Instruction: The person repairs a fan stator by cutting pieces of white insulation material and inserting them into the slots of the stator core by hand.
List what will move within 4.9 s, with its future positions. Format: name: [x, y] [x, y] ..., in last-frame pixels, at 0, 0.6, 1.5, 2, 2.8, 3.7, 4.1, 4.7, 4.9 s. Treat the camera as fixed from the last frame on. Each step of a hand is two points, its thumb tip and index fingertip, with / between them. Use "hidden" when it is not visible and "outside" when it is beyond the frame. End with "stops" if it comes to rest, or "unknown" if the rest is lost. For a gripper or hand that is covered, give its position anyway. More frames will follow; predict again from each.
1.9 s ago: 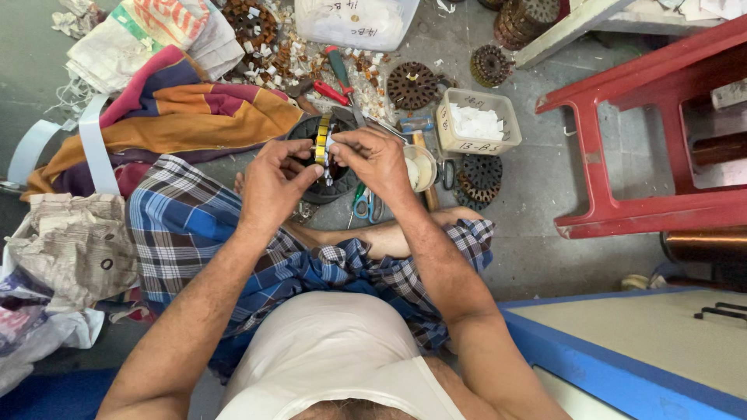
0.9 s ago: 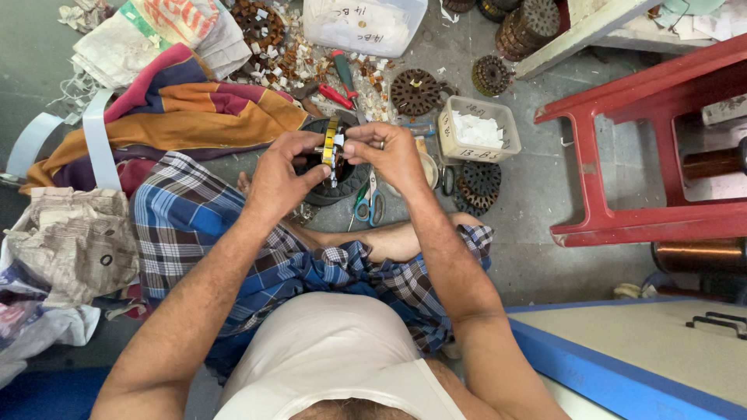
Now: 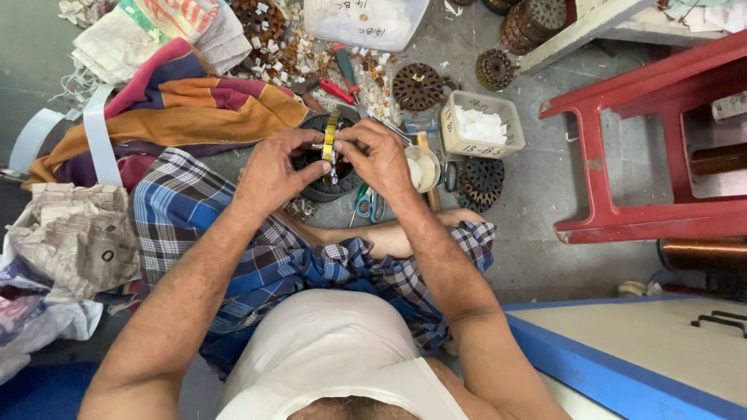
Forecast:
yellow-rimmed fan stator with shaft: [330, 144] [338, 153] [358, 123] [338, 140] stops
small white insulation piece: hidden hidden [490, 114] [363, 206] [351, 171] [368, 167] [368, 164] stops
left hand: [326, 170]/[320, 138] [325, 203]/[346, 107] [338, 156]/[329, 116] [358, 206]/[360, 197] [347, 173]/[348, 161] [365, 168]/[365, 158] [364, 166]/[365, 156] stops
right hand: [337, 146]/[337, 137] [457, 119]/[463, 109] [488, 115]/[494, 110] [370, 208]/[368, 197] [371, 216]/[383, 184] [357, 256]/[371, 199] [359, 254]/[373, 196] [356, 251]/[373, 193] [353, 248]/[370, 193]

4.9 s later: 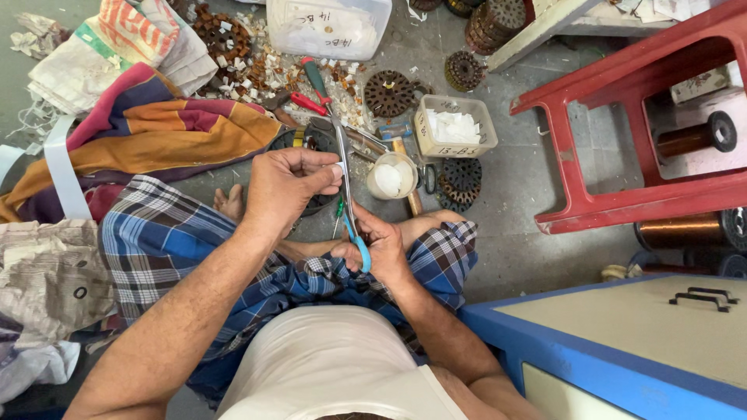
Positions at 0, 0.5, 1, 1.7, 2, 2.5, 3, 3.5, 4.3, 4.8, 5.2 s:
yellow-rimmed fan stator with shaft: [301, 141] [301, 141] [301, 141] [301, 141] [301, 141] [299, 161] [292, 162] [293, 163] [293, 163] [296, 164] [301, 165]
blue-handled scissors: [349, 205] [356, 195] [352, 180] [353, 193] stops
small white insulation piece: [340, 167] [330, 188] [317, 169] [333, 211] [323, 196] [311, 160] [307, 164] [310, 164] [308, 158] [308, 162] hidden
left hand: [336, 169]/[337, 161] [327, 193]/[325, 181] [309, 173]/[310, 166] [327, 210]/[327, 207] [318, 197]/[316, 193] [302, 176]/[292, 158] [302, 177]/[295, 157] [302, 179]/[295, 158] [300, 178]/[298, 157] [299, 181]/[292, 157] [303, 183]/[292, 157]
right hand: [336, 255]/[349, 198] [339, 222]/[362, 179] [352, 212]/[355, 187] [338, 208]/[337, 201] [331, 204]/[329, 189] [316, 156]/[316, 150] [311, 156]/[313, 152] [309, 155]/[312, 151] [313, 155]/[314, 149] [312, 160]/[311, 154] [314, 164]/[313, 152]

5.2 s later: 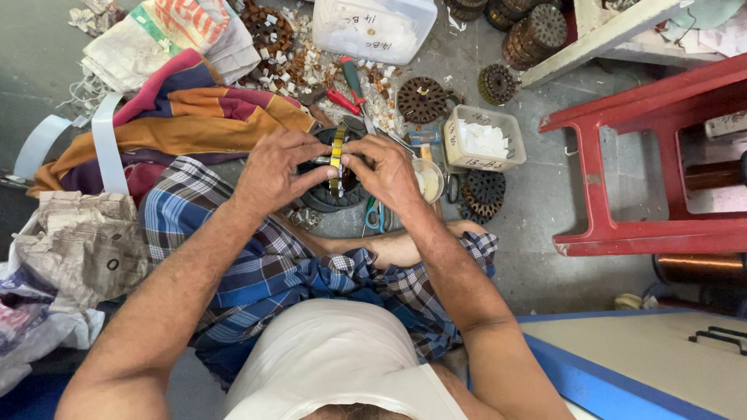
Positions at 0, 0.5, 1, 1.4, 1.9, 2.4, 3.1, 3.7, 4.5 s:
blue-handled scissors: [378, 209] [378, 209] [378, 209] [378, 209] [378, 209] [378, 209] [377, 188] [384, 213] [387, 210]
small white insulation piece: hidden hidden hidden hidden [484, 128] [371, 205] [363, 189] [375, 180] [375, 179]
left hand: [333, 176]/[324, 150] [331, 206]/[347, 116] [339, 204]/[354, 131] [342, 200]/[354, 136] [341, 171]/[338, 150] [367, 209]/[368, 201] [362, 194]/[363, 180] [372, 182]/[372, 173] [373, 182]/[372, 172]
right hand: [345, 159]/[345, 147] [463, 151]/[470, 140] [465, 157]/[475, 144] [467, 144]/[471, 137] [483, 133]/[492, 122] [384, 203]/[385, 186] [373, 212]/[383, 185] [374, 266]/[380, 211] [367, 264]/[380, 209]

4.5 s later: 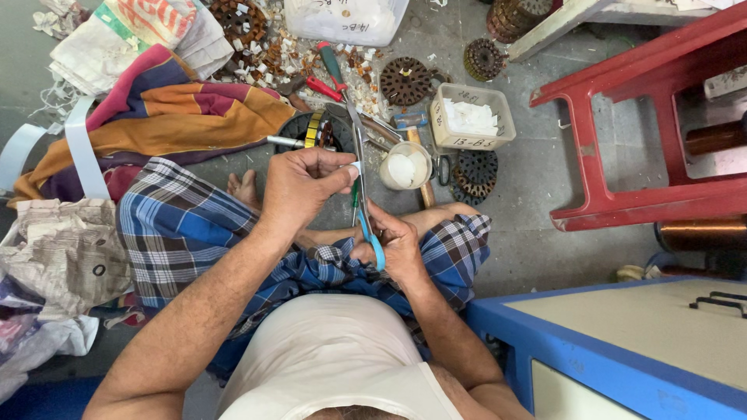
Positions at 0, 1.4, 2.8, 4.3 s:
yellow-rimmed fan stator with shaft: [316, 134] [316, 134] [301, 148] [307, 154]
blue-handled scissors: [362, 201] [365, 174] stops
small white insulation piece: [355, 168] [337, 205] [318, 144] hidden
left hand: [352, 172]/[351, 161] [333, 207]/[332, 202] [307, 167]/[301, 150] [305, 180]/[292, 128]
right hand: [353, 256]/[364, 199] [344, 201]/[344, 194] [319, 153]/[319, 139] [370, 147]/[369, 137]

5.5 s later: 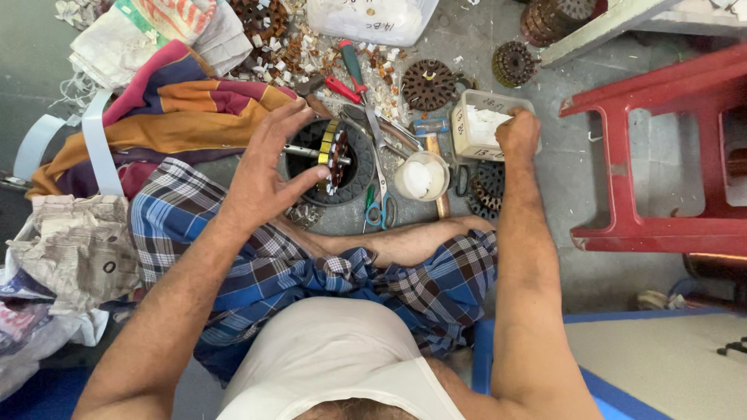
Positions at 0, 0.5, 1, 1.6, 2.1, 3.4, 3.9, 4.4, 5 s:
blue-handled scissors: [382, 183] [382, 183] [382, 183] [382, 183] [382, 183] [386, 201] [368, 222] [368, 222] [379, 206]
small white insulation piece: hidden hidden hidden hidden [365, 223] [358, 186] [366, 185] [366, 184] [354, 183]
left hand: [325, 174]/[310, 111] [287, 158]/[288, 126] [294, 161]/[291, 130] [297, 165]/[299, 140] [356, 221]/[367, 225] [354, 191]/[356, 178] [361, 188]/[364, 177] [361, 187]/[362, 176] [349, 187]/[350, 175]
right hand: [507, 123]/[507, 110] [481, 144]/[488, 130] [481, 141]/[487, 132] [505, 112]/[514, 111] [367, 232]/[369, 224] [370, 240]/[384, 200] [360, 272]/[373, 217] [357, 272]/[372, 215] [360, 234]/[382, 191]

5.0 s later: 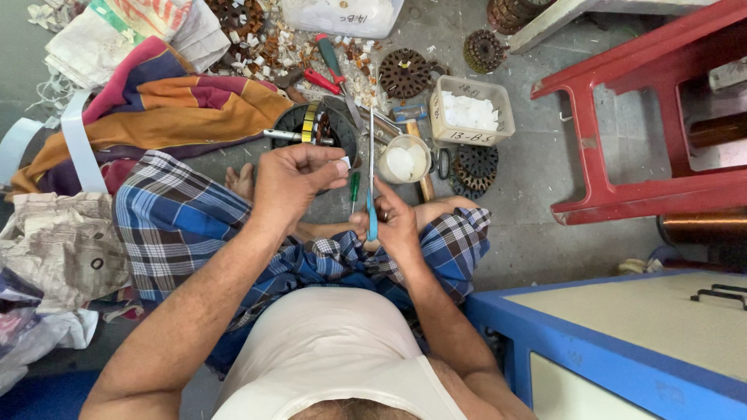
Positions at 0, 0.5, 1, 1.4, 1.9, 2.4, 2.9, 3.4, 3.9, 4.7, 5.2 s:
yellow-rimmed fan stator with shaft: [313, 127] [313, 127] [313, 127] [313, 127] [308, 140] [304, 144] [306, 145] [309, 144] [312, 142] [321, 142] [327, 132]
blue-handled scissors: [371, 184] [366, 163] [366, 184] stops
small white insulation piece: [345, 162] [316, 179] [335, 187] [329, 205] [324, 139] [317, 150] [322, 146] [320, 149] [321, 146] hidden hidden
left hand: [342, 166]/[341, 154] [311, 185]/[308, 176] [327, 191]/[328, 182] [323, 204]/[321, 200] [309, 161]/[298, 143] [311, 166]/[302, 141] [310, 166]/[307, 144] [309, 168]/[306, 145] [309, 166]/[303, 141] [325, 184]/[328, 115] [333, 148]/[326, 124]
right hand: [355, 217]/[373, 174] [364, 202]/[364, 171] [339, 197]/[339, 185] [333, 208]/[333, 201] [329, 148]/[329, 134] [322, 147]/[324, 140] [331, 151]/[327, 140] [322, 151]/[323, 143] [331, 161]/[328, 144] [459, 131]/[464, 125] [465, 109]/[471, 102]

